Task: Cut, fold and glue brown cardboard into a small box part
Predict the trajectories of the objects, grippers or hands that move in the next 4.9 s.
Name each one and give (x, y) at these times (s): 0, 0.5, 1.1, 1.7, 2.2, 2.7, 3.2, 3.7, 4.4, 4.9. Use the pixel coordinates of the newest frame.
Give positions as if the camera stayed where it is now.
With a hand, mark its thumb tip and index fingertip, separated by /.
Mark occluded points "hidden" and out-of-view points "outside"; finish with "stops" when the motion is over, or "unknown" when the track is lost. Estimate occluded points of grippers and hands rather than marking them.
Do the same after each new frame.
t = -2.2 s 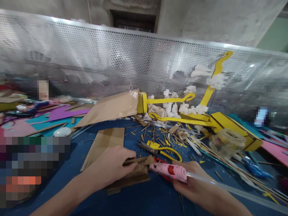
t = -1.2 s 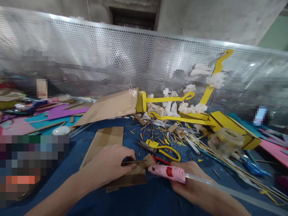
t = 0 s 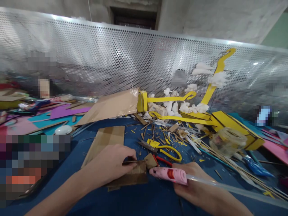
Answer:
pink hot glue gun: (173, 175) (173, 171) (173, 175) (173, 175) (174, 176) (177, 177) (181, 181) (215, 178) (251, 175) (258, 183)
folded brown cardboard box body: (135, 172) (136, 172) (135, 172) (135, 172) (135, 172) (135, 172) (136, 172) (132, 155) (129, 141) (125, 142)
left hand: (133, 163)/(133, 165) (133, 163)/(133, 165) (133, 162)/(133, 165) (132, 163)/(133, 165) (133, 163)/(133, 166) (133, 163)/(133, 166) (133, 163)/(133, 165) (133, 149)/(132, 150) (133, 143)/(133, 136) (132, 141)/(132, 132)
right hand: (179, 183)/(174, 188) (177, 177)/(178, 181) (178, 185)/(165, 185) (179, 186)/(172, 189) (180, 187)/(168, 186) (182, 188)/(173, 188) (186, 193)/(177, 195) unknown

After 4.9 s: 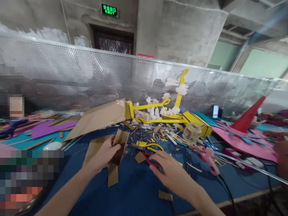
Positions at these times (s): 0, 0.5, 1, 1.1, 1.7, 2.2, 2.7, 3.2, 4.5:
folded brown cardboard box body: (119, 146) (124, 146) (122, 139) (124, 141) (128, 147) (131, 148) stops
small brown cardboard square: (140, 158) (141, 159) (153, 134) (153, 133) (138, 147) (135, 152) stops
left hand: (125, 144)/(124, 137) (121, 138)/(128, 143) (131, 144)/(125, 133) (131, 148)/(126, 132) (130, 152)/(128, 137) (134, 155)/(133, 140) stops
right hand: (153, 166)/(150, 165) (142, 166)/(141, 158) (151, 134)/(152, 135) (150, 136)/(151, 139) (141, 145)/(146, 154) (139, 150)/(144, 156) stops

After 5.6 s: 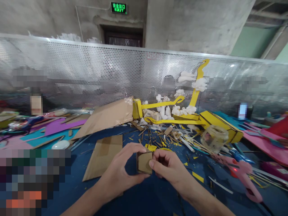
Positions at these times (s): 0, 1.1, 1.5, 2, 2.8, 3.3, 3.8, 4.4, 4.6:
left hand: (145, 173)/(146, 154) (145, 175)/(147, 156) (145, 174)/(148, 155) (145, 174)/(148, 156) (150, 178)/(148, 153) (149, 177)/(148, 154) (147, 172)/(143, 152) (148, 174)/(144, 153) (148, 174)/(144, 153)

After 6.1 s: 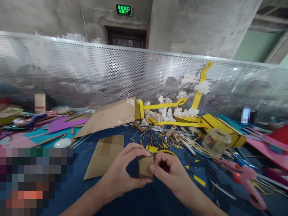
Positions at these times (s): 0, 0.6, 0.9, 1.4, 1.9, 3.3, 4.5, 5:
folded brown cardboard box body: (143, 163) (143, 160) (143, 158) (143, 157) (143, 157) (142, 159) (144, 160) (145, 156)
left hand: (149, 180)/(150, 158) (150, 181)/(147, 146) (122, 139)/(133, 141) (125, 136)/(126, 141) (133, 144)/(132, 144) (149, 176)/(146, 157) (152, 178)/(148, 161) (149, 174)/(148, 159)

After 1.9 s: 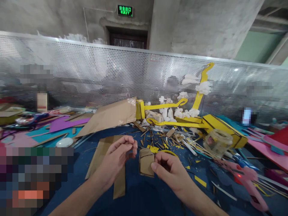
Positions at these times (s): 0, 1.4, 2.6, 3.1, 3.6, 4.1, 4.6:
left hand: (135, 144)/(133, 143) (151, 175)/(147, 157) (154, 178)/(149, 161) (150, 173)/(149, 159) (147, 171)/(149, 162) (145, 171)/(149, 162) (143, 170)/(148, 162)
right hand: (150, 163)/(158, 171) (153, 163)/(159, 170) (149, 165)/(160, 174) (149, 166)/(160, 174) (149, 169)/(159, 174) (150, 170)/(159, 178) (150, 171)/(159, 179)

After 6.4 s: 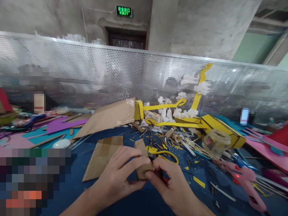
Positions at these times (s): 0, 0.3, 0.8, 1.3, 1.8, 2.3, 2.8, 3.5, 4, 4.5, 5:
folded brown cardboard box body: (142, 153) (144, 152) (144, 152) (142, 153) (143, 154) (143, 153) (142, 153) (142, 154) (143, 154) (141, 158) (136, 168)
small brown cardboard square: (144, 171) (145, 169) (147, 168) (146, 169) (145, 170) (145, 170) (145, 170) (145, 171) (144, 171) (143, 174) (138, 183)
left hand: (142, 171)/(148, 162) (144, 171)/(146, 159) (148, 184)/(141, 159) (123, 144)/(132, 152) (134, 149)/(127, 157) (133, 146)/(134, 153) (135, 151)/(131, 154) (133, 146)/(135, 150) (140, 155)/(140, 152) (141, 162)/(150, 160) (142, 163)/(139, 170)
right hand: (147, 172)/(155, 180) (149, 171)/(157, 179) (150, 169)/(157, 178) (150, 170)/(156, 180) (149, 171)/(156, 181) (149, 170)/(157, 180) (149, 170)/(156, 180) (150, 171)/(156, 181) (149, 172)/(154, 180) (148, 176)/(155, 185) (143, 185)/(149, 192)

